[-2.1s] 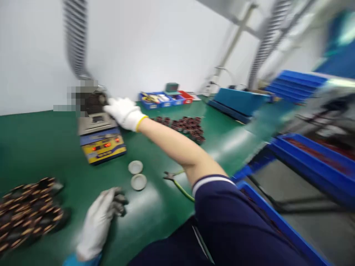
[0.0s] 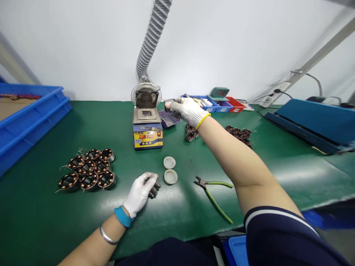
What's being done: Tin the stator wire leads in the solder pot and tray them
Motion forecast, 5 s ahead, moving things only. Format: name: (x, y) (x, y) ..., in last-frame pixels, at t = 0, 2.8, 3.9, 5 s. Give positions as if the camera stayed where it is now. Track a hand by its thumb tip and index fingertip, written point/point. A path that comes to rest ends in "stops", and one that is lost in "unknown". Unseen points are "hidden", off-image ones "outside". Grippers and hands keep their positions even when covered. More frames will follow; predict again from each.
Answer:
copper-wound stator: hidden (254, 164) (145, 193) (153, 187)
left hand: (158, 173)/(158, 177) (163, 183)/(156, 180) (146, 174)/(153, 183) (162, 196)/(151, 174)
right hand: (164, 102)/(168, 106) (247, 164)/(255, 156) (159, 188)/(156, 190) (150, 205)/(155, 175)

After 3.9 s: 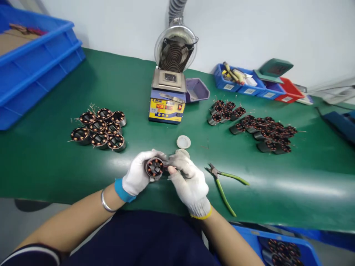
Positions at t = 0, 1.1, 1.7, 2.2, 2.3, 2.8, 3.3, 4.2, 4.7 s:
copper-wound stator: (155, 168) (166, 165) (170, 182) (184, 183) (183, 182) (186, 186) (196, 143) (191, 141) (184, 61)
left hand: (158, 147)/(164, 159) (172, 174)/(165, 150) (176, 191)/(182, 160) (164, 172)/(159, 179) (173, 185)/(170, 185) (176, 177)/(166, 186) (178, 181)/(168, 180) (177, 185)/(168, 182) (176, 177)/(166, 179)
right hand: (171, 167)/(167, 168) (158, 180)/(169, 152) (164, 199)/(171, 173) (177, 193)/(183, 170) (176, 191)/(182, 170) (180, 199)/(185, 172) (193, 148)/(193, 134) (194, 145)/(189, 136) (177, 62)/(190, 56)

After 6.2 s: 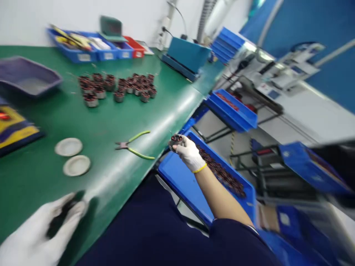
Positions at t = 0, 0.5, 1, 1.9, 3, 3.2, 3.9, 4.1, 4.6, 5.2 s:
copper-wound stator: (145, 97) (145, 97) (145, 97) hidden (104, 180) (113, 180) (122, 172) (128, 164) (124, 145) (113, 129)

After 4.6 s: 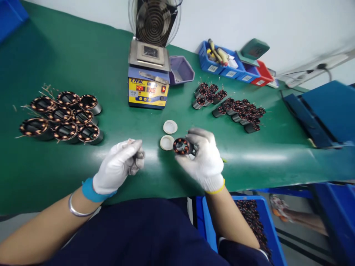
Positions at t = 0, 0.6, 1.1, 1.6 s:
copper-wound stator: (183, 146) (183, 127) (183, 124) hidden
left hand: (144, 141)/(140, 157) (152, 144)/(153, 156) (153, 147)/(155, 159) (155, 143)/(155, 144)
right hand: (179, 149)/(183, 134) (178, 132)/(179, 118) (180, 123)/(174, 114) unknown

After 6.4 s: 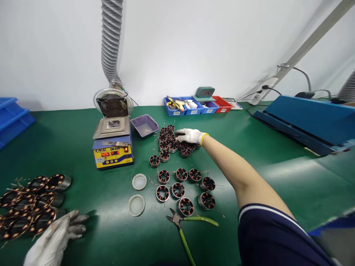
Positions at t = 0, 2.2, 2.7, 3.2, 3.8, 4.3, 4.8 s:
copper-wound stator: (163, 194) (124, 237) (124, 233) (138, 244) (138, 236) (153, 231) (162, 211)
bunch of copper-wound stators: (176, 142) (164, 156) stops
right hand: (176, 139)/(175, 133) outside/(99, 255) (107, 241)/(99, 248) outside (120, 261)/(108, 228) (126, 256)/(118, 230) (133, 230)/(134, 206)

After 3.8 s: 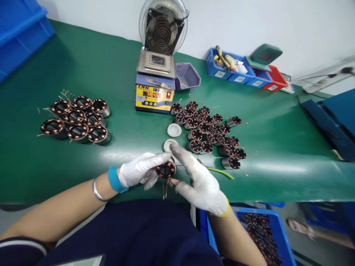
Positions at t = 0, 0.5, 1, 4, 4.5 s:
copper-wound stator: (166, 168) (179, 169) (187, 158) (248, 127) outside
left hand: (167, 151)/(166, 173) (164, 171)/(155, 179) (148, 132)/(143, 146) (167, 171)/(162, 165) unknown
right hand: (177, 174)/(174, 150) (178, 173)/(181, 154) (182, 160)/(188, 142) (262, 134)/(256, 123) outside

